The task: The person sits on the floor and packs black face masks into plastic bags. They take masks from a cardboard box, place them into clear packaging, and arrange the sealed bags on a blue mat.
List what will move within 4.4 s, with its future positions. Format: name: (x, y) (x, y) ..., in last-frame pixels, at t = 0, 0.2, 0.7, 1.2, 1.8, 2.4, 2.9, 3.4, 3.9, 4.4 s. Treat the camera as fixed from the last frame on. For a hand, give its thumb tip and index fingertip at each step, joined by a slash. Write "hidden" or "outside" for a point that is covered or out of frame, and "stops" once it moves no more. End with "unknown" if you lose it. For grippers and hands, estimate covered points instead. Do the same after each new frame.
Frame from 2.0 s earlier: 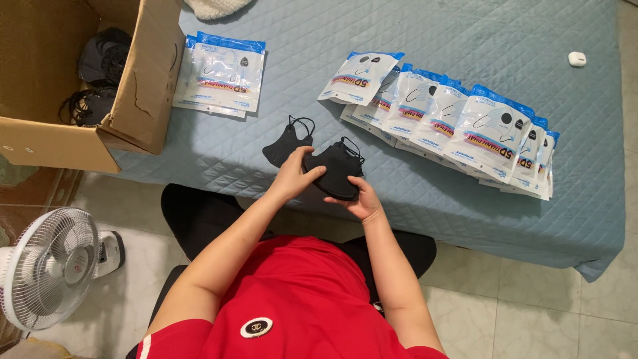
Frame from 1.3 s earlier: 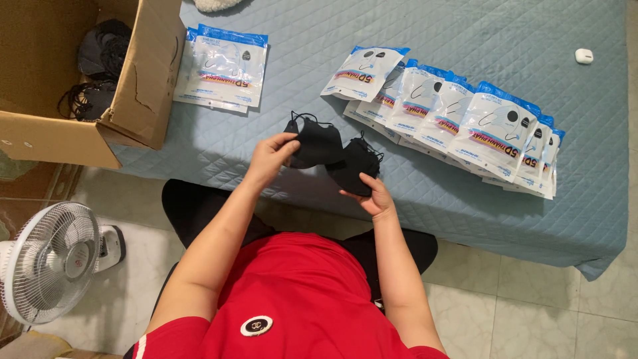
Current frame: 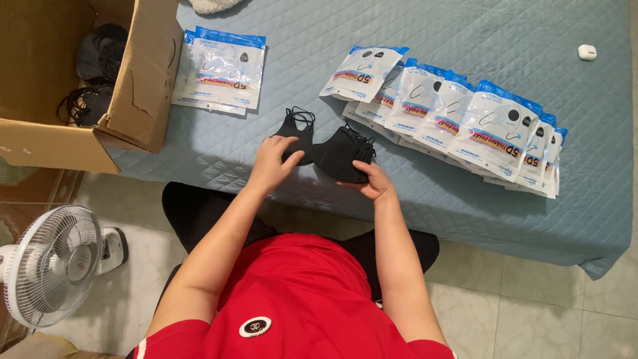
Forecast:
left hand: (303, 152)/(298, 140) (320, 160)/(313, 151) (298, 137)/(299, 129) (276, 142)/(274, 131) (319, 159)/(316, 147) (273, 134)/(273, 128) (273, 143)/(272, 132) (321, 156)/(315, 142) (301, 139)/(302, 131) (272, 140)/(272, 133)

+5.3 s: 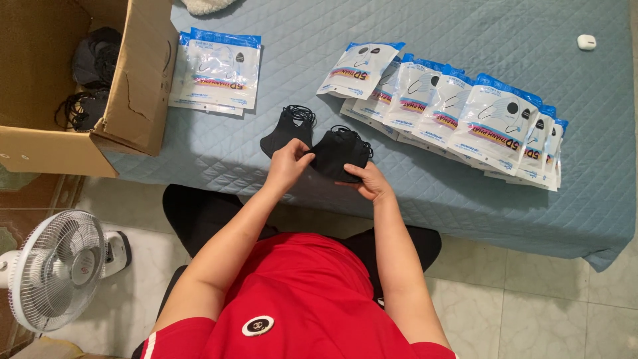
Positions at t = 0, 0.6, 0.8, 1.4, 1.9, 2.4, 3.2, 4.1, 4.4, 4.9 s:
left hand: (312, 156)/(307, 151) (271, 139)/(269, 131) (272, 141)/(269, 131) (306, 147)/(300, 136) (313, 156)/(311, 152) (271, 134)/(269, 126) (296, 142)/(291, 134) (277, 128)/(276, 121) (272, 140)/(269, 132) (301, 143)/(296, 132)
right hand: (344, 166)/(343, 156) (358, 159)/(356, 153) (356, 161)/(354, 152) (346, 166)/(345, 154) (347, 160)/(345, 155) (356, 161)/(355, 152) (346, 166)/(346, 154) (353, 160)/(353, 155) (356, 161)/(355, 154) (347, 167)/(347, 155)

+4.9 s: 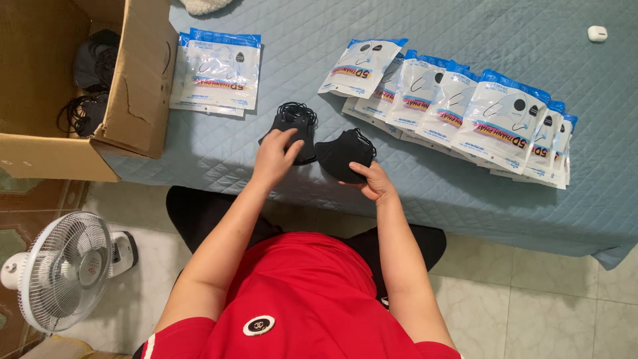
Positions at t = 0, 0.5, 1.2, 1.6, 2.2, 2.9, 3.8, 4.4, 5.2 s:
left hand: (302, 142)/(296, 131) (316, 158)/(314, 153) (270, 141)/(269, 131) (270, 138)/(263, 125) (323, 157)/(317, 143) (272, 135)/(270, 123) (310, 148)/(307, 132) (309, 150)/(311, 145) (268, 142)/(267, 131)

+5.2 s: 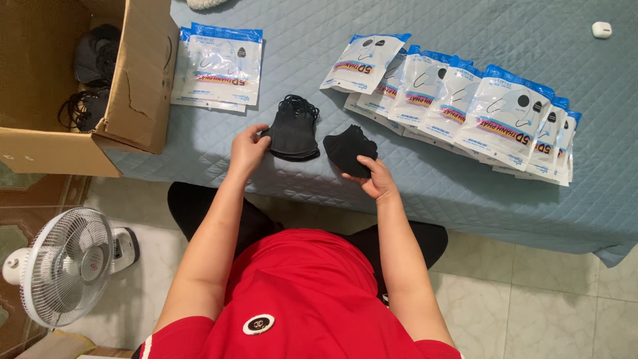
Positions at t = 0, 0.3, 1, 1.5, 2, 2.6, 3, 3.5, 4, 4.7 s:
left hand: (268, 138)/(267, 127) (288, 138)/(284, 124) (313, 150)/(315, 144) (269, 138)/(271, 130) (290, 137)/(289, 126) (319, 154)/(318, 150) (283, 122)/(283, 116) (267, 135)/(266, 127) (308, 140)/(305, 127) (308, 142)/(308, 136)

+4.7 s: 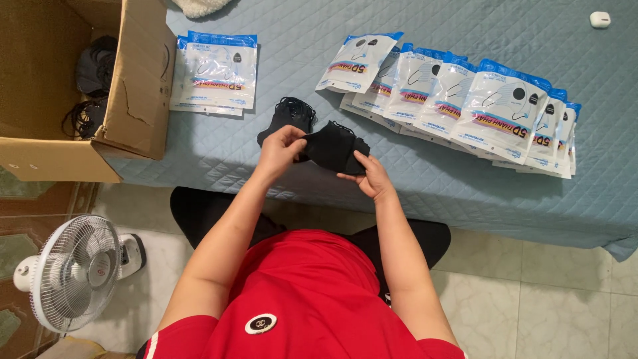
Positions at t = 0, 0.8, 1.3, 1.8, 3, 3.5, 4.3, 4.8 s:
left hand: (304, 143)/(304, 137) (273, 135)/(271, 125) (312, 152)/(311, 150) (268, 129)/(266, 122) (306, 142)/(305, 136) (267, 138)/(259, 127) (320, 151)/(320, 137) (268, 137)/(265, 124)
right hand: (354, 152)/(350, 150) (352, 156)/(352, 148) (351, 156)/(351, 149) (365, 146)/(357, 147) (351, 150)/(350, 148) (355, 151)/(353, 149) (352, 152)/(351, 151) (359, 156)/(363, 152)

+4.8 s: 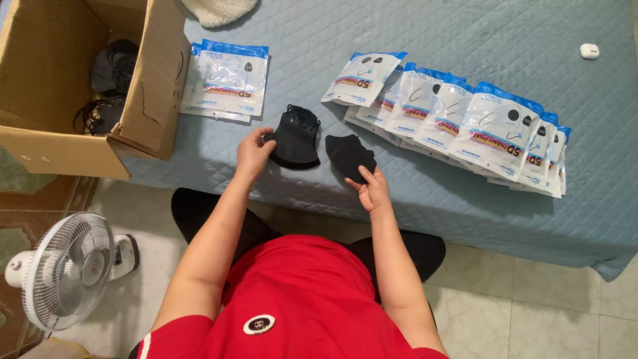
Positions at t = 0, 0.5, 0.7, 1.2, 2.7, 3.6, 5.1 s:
bunch of black face masks: (350, 159) (333, 168) (352, 171) hidden hidden hidden hidden
stack of black face masks: (295, 142) (295, 142) (295, 142) (276, 139) (131, 172) (156, 130) (273, 203)
white and blue plastic mask bag: (232, 78) (232, 78) (232, 78) (232, 78) (232, 78) (235, 80) (306, 157)
left hand: (273, 143)/(271, 130) (312, 155)/(313, 152) (293, 132)/(293, 125) (273, 128)/(274, 139) (279, 194)/(273, 154) (257, 152)/(254, 142) (287, 169)/(288, 165)
right hand: (360, 166)/(363, 162) (343, 174)/(345, 169) (365, 173)/(363, 168) (301, 155)/(319, 141) (267, 179)/(271, 177) (263, 112)/(249, 106) (299, 184)/(305, 190)

